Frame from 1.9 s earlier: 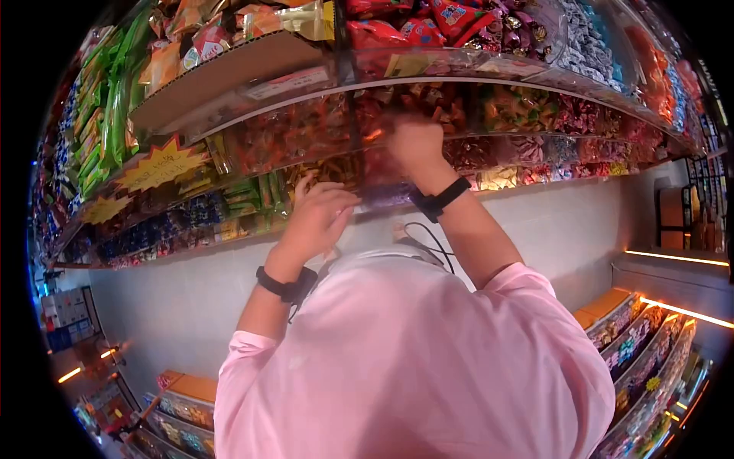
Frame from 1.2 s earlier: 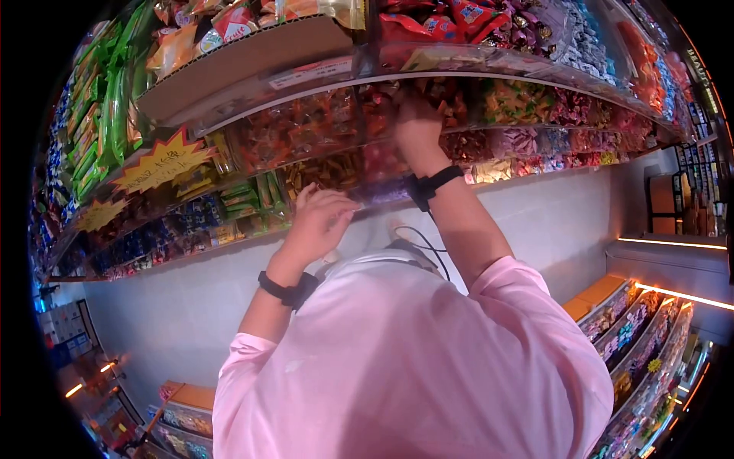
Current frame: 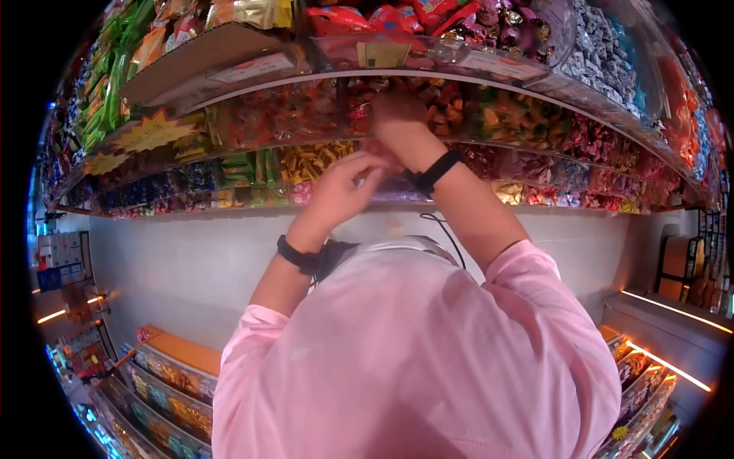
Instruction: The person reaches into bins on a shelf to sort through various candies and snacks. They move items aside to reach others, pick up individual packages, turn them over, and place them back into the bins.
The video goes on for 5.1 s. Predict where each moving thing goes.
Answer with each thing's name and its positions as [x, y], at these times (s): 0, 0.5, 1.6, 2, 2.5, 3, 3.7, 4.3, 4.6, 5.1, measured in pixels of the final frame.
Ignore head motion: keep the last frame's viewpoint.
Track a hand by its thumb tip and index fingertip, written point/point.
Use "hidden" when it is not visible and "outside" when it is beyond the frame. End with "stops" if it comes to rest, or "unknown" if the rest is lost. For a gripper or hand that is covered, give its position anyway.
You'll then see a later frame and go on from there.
left hand: [380, 174]/[385, 166] [380, 160]/[368, 126] [393, 163]/[386, 126] [372, 173]/[369, 146] [364, 171]/[365, 163] [384, 156]/[380, 130] [392, 162]/[374, 124] [392, 133]/[402, 108] [371, 103]/[388, 91] [372, 90]/[382, 72]
right hand: [369, 112]/[376, 106] [383, 102]/[386, 97] [365, 99]/[367, 90] [367, 108]/[359, 106] [366, 132]/[354, 104] [433, 138]/[432, 123] [437, 128]/[433, 113] [430, 136]/[435, 124] [441, 142]/[446, 119] [443, 151]/[446, 125]

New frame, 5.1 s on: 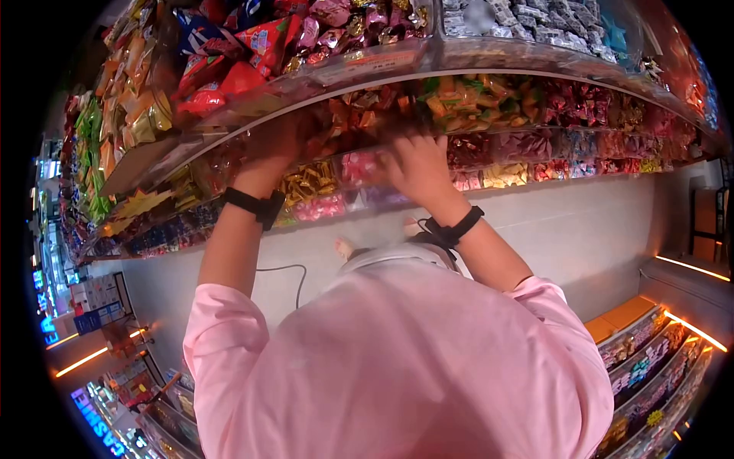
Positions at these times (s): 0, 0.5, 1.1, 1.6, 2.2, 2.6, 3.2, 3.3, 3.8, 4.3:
orange and brown candy packet: hidden [324, 134] [340, 127] [359, 138] hidden hidden hidden hidden hidden hidden
left hand: [306, 117]/[311, 96] [312, 115]/[312, 96] [330, 129]/[336, 112] [349, 147]/[358, 137] [335, 181]/[336, 174] [332, 183]/[335, 164] [348, 176]/[344, 162] [346, 172]/[342, 157] [376, 124]/[378, 99] [367, 100]/[368, 76]
right hand: [393, 158]/[389, 130] [395, 162]/[389, 148] [399, 155]/[399, 147] [393, 142]/[381, 121] [335, 143]/[325, 129] [351, 161]/[338, 146] [361, 161]/[349, 145] [369, 158]/[359, 139] [379, 164]/[385, 153] [377, 163]/[385, 158]

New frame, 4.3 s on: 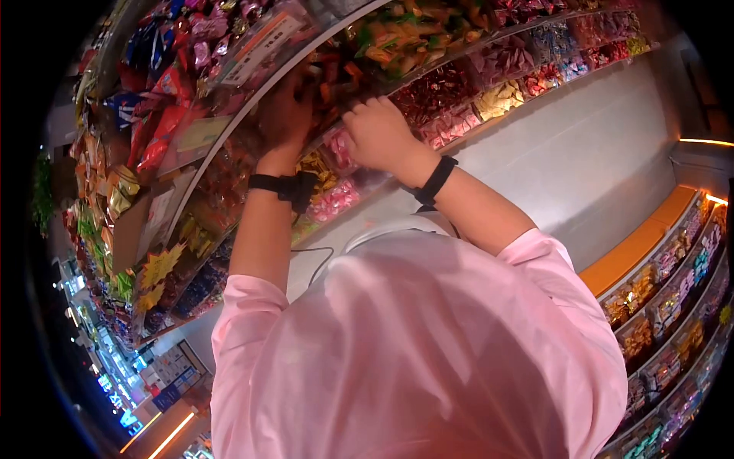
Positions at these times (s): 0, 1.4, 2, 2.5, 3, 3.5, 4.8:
left hand: [312, 82]/[302, 61] [311, 111]/[295, 85] [311, 120]/[300, 93] [307, 121]/[274, 96] [311, 136]/[273, 112] [414, 126]/[393, 87] [371, 78]/[360, 70]
right hand: [347, 134]/[354, 127] [295, 93]/[298, 64] [315, 118]/[313, 74] [339, 141]/[326, 97] [360, 158]/[344, 116] [404, 93]/[380, 66] [416, 46]/[382, 22]

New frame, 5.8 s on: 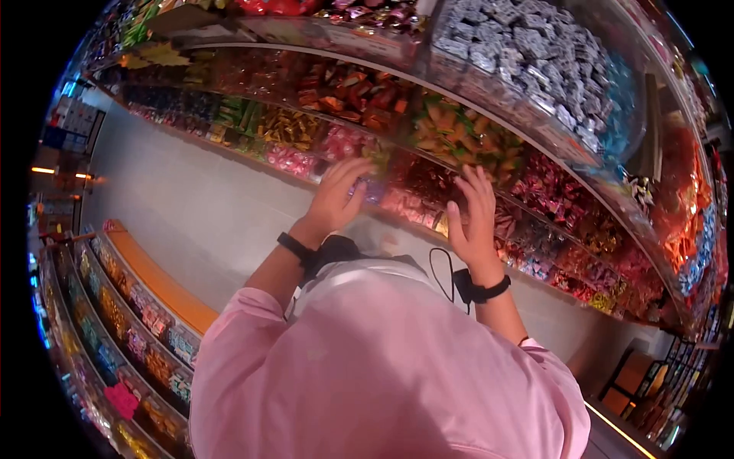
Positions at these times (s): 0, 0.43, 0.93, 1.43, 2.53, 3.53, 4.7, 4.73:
left hand: [363, 184]/[369, 166] [229, 239]/[218, 236] unknown
right hand: [450, 203]/[456, 179] [327, 202]/[333, 198] [240, 207]/[238, 201] unknown

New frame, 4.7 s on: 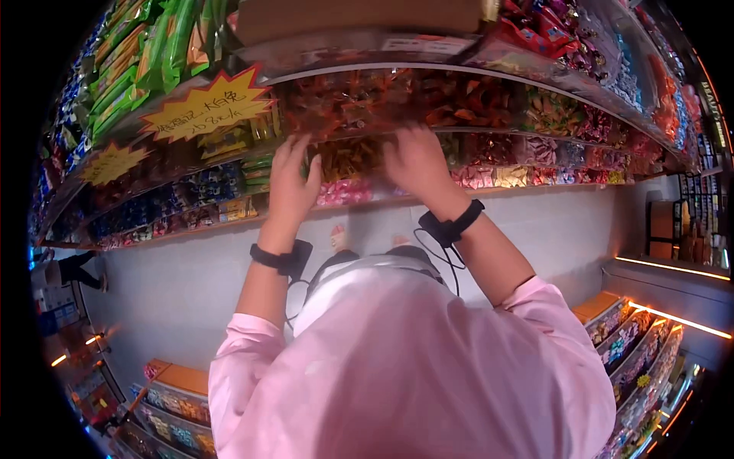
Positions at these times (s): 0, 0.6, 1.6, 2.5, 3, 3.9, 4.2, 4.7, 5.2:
left hand: [317, 159]/[314, 139] [348, 150]/[350, 125] [337, 150]/[333, 135] [342, 143]/[344, 105] [347, 158]/[344, 124] [341, 146]/[337, 130] [332, 144]/[335, 135] [328, 150]/[330, 139] [331, 161]/[322, 137]
right hand: [391, 148]/[393, 131] [374, 152]/[379, 136] [355, 144]/[340, 126] [353, 149]/[343, 129] [361, 137]/[350, 121] [362, 139]/[348, 124] [356, 140]/[345, 127] [366, 156]/[353, 130] [371, 178]/[360, 137]

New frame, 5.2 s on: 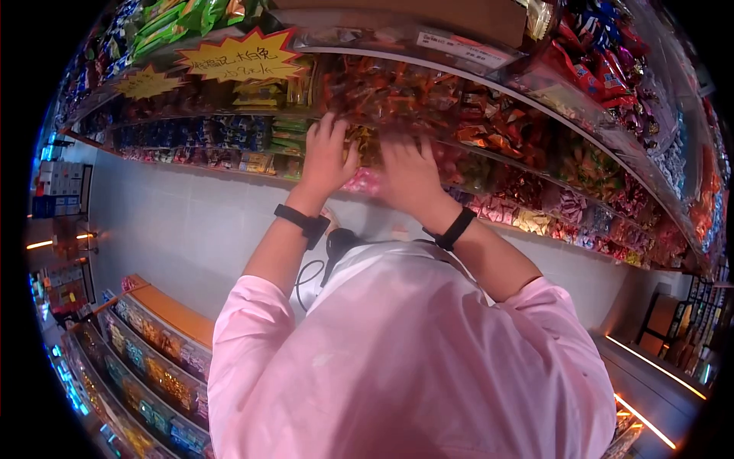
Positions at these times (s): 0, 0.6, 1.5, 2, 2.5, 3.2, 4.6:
yellow snack packet: hidden hidden [250, 102] [250, 102] [262, 103] [278, 100] [278, 100]
left hand: [350, 144]/[348, 118] [359, 141]/[347, 116] [237, 130]/[241, 112] [240, 126]/[247, 108] [246, 127]/[245, 106] [242, 120]/[244, 110] [243, 126]/[244, 105]
right hand: [384, 173]/[385, 129] [381, 163]/[384, 133] [275, 94]/[277, 78] [266, 83]/[270, 73] [270, 107]/[269, 97] [276, 100]/[283, 92] [284, 99]/[291, 102]

